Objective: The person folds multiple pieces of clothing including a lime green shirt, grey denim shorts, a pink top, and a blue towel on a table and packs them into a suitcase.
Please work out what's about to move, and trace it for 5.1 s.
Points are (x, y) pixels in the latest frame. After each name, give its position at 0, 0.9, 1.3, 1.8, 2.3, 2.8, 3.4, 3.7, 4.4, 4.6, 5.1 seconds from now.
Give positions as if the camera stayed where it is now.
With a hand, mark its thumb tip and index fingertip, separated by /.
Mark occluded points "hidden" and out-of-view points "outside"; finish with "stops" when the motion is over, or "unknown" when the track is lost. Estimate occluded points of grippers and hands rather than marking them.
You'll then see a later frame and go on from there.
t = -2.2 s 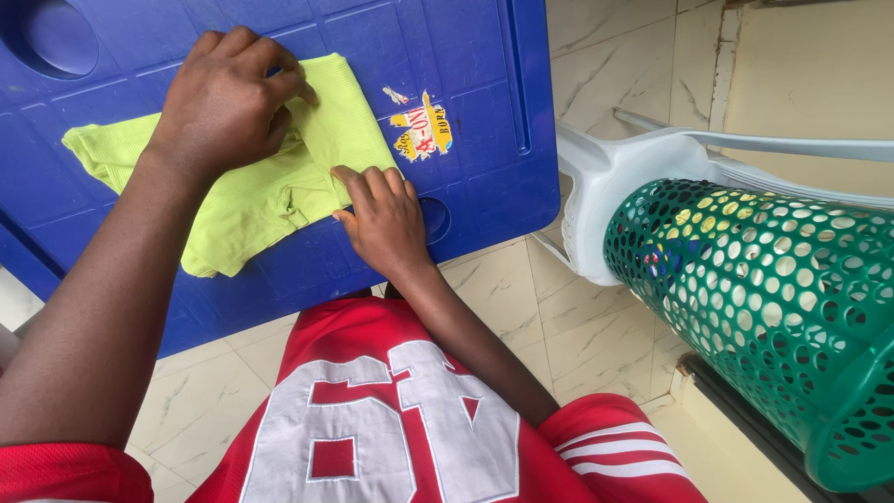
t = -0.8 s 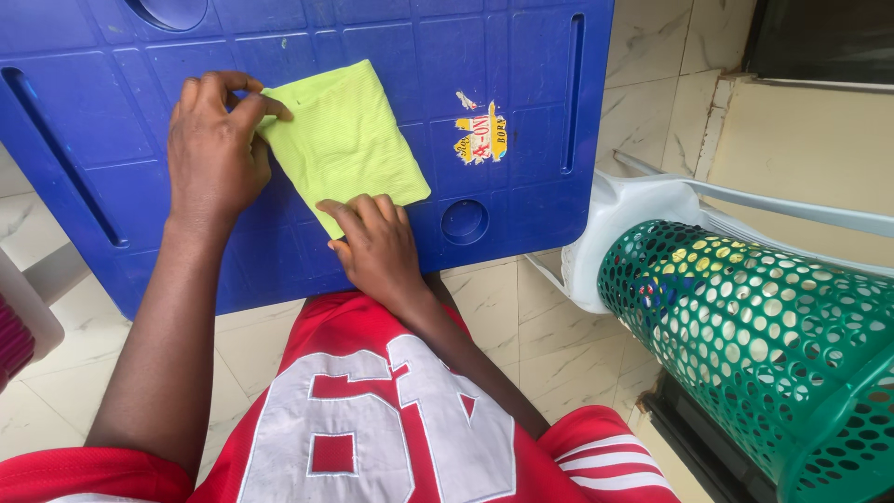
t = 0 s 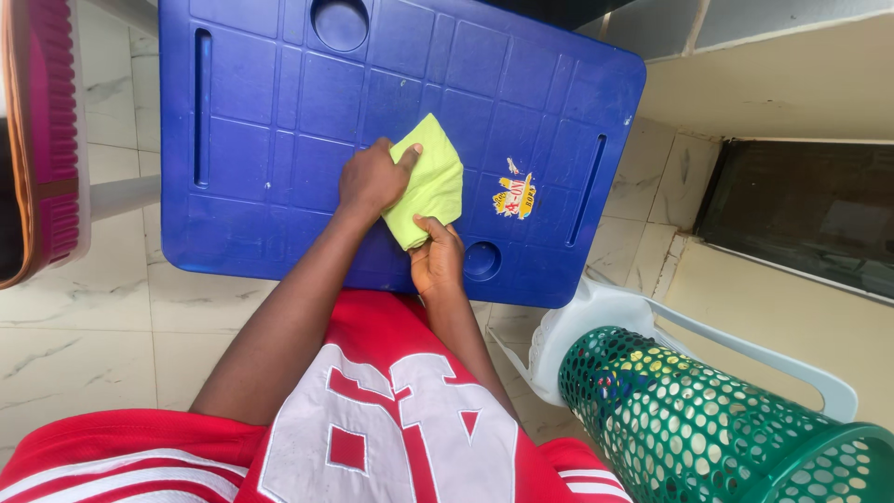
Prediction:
lime green shirt: (426, 182) (228, 302) outside outside outside outside outside outside outside outside outside
left hand: (415, 148)/(392, 158) (146, 293)/(194, 271) outside outside outside outside outside outside outside outside outside
right hand: (421, 216)/(428, 204) (283, 338)/(266, 285) (54, 378)/(68, 327) outside outside outside outside outside outside outside outside

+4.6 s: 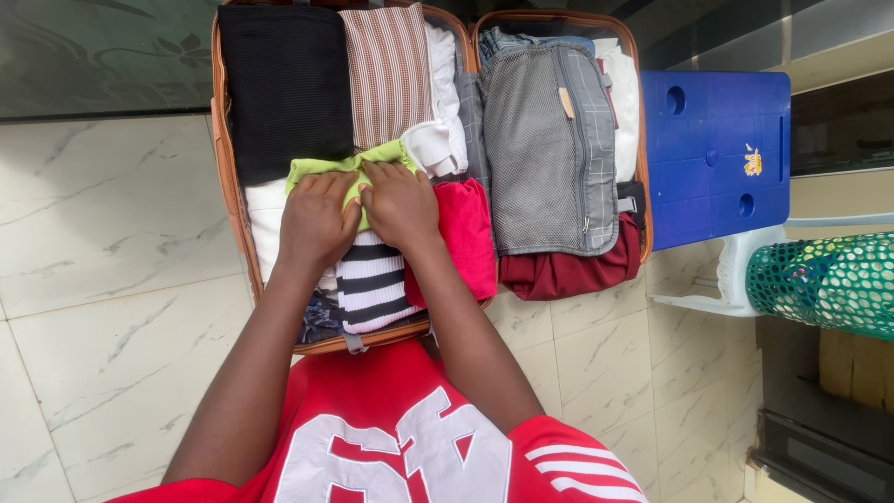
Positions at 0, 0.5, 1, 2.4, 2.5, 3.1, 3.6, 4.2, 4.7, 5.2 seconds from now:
lime green shirt: (352, 170) (342, 186) (370, 187) hidden hidden hidden hidden hidden hidden hidden
left hand: (356, 198)/(352, 173) (354, 212)/(336, 177) (389, 229)/(346, 189) (809, 319)/(797, 316) (825, 304)/(812, 301) (888, 301)/(876, 305) outside outside outside outside
right hand: (364, 186)/(366, 160) (350, 192)/(361, 171) (441, 248)/(471, 208) (795, 328)/(791, 306) (814, 314)/(814, 296) (865, 303)/(871, 301) outside outside outside outside

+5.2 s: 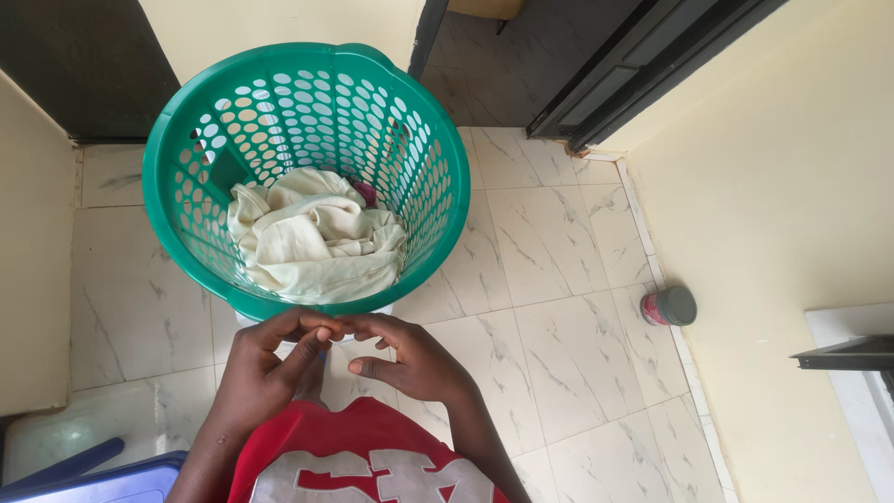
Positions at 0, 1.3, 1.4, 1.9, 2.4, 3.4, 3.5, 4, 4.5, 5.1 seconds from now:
grey denim shorts: hidden (312, 218) (312, 218) (338, 204) (335, 199) (285, 219) (280, 222) (240, 447) outside outside
cream garment: (316, 235) (346, 312) (329, 302) (342, 280) (333, 263) (321, 300) stops
left hand: (325, 333)/(334, 328) (325, 333)/(328, 286) (328, 343)/(323, 321) (354, 321)/(347, 321) (345, 285)/(333, 273) (266, 228)/(282, 207) (249, 265)/(266, 229) (204, 447)/(224, 366) outside outside
right hand: (351, 368)/(342, 322) (344, 309)/(344, 307) (341, 297)/(340, 293) (318, 250)/(319, 228) (308, 227)/(324, 223) (357, 220)/(358, 195) (366, 236)/(368, 210) (320, 385)/(314, 343) outside outside

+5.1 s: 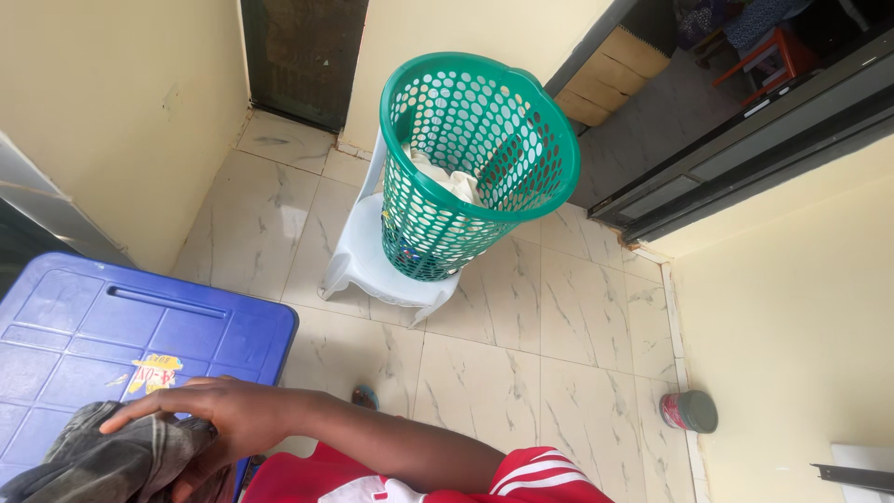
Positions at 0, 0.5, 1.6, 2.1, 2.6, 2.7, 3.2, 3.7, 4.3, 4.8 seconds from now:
grey denim shorts: (119, 458) outside outside outside outside outside outside outside (22, 444) (12, 482)
left hand: (69, 458)/(30, 445) outside outside/(6, 498) outside outside outside outside outside outside outside
right hand: (183, 498)/(129, 430) outside (108, 475)/(40, 493) (179, 396)/(154, 392) outside outside (182, 458)/(154, 436) outside (222, 369)/(229, 343) (222, 363)/(199, 351)

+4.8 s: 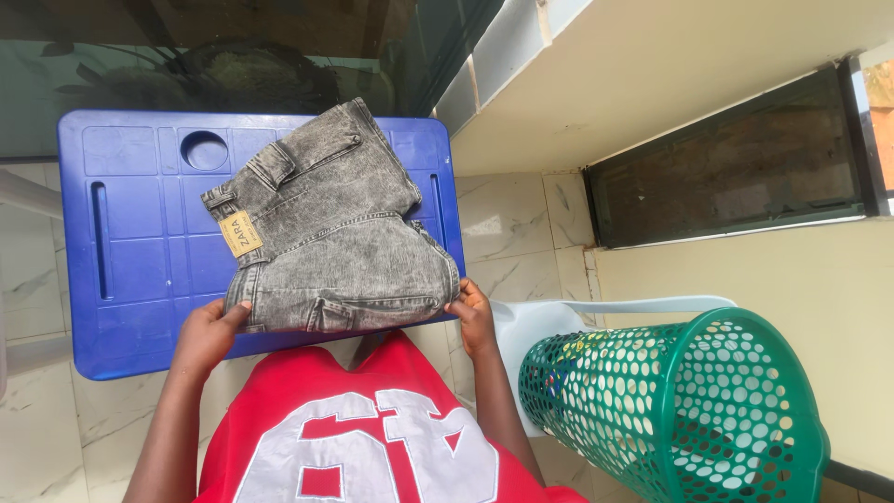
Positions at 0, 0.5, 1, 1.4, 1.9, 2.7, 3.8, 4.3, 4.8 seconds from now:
grey denim shorts: (332, 231) (338, 240) (330, 253) (333, 228) (319, 236) (342, 241) (335, 243) (348, 251) (346, 256)
left hand: (248, 305)/(245, 314) (274, 331)/(269, 317) (281, 364)/(288, 339) (238, 250)/(234, 243) (239, 268)/(208, 278) (246, 275)/(259, 280) (282, 263)/(256, 255) (309, 258)/(297, 230) (272, 272)/(306, 259)
right hand: (449, 306)/(450, 285) (442, 329)/(439, 308) (453, 330)/(449, 313) (408, 160)/(417, 130) (325, 286)/(337, 248) (301, 310)/(302, 269) (325, 301)/(354, 266) (348, 287)/(381, 268) (342, 315)/(339, 279)

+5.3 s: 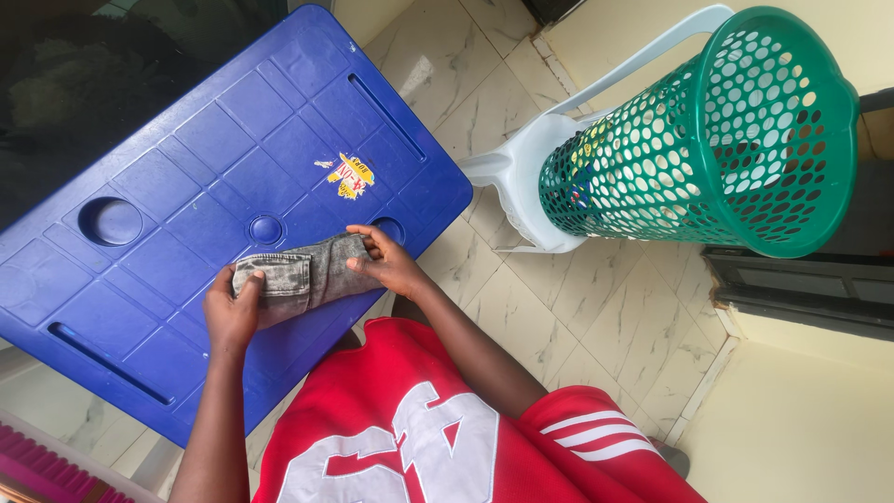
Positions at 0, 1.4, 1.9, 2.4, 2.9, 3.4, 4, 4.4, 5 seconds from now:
grey denim shorts: (307, 277) (323, 317) (261, 438) outside outside outside outside outside outside
left hand: (257, 272)/(249, 266) (268, 352)/(262, 329) (193, 487)/(202, 463) outside outside outside outside outside outside
right hand: (352, 261)/(349, 234) (370, 288)/(359, 264) (277, 414)/(268, 373) outside outside outside outside outside outside

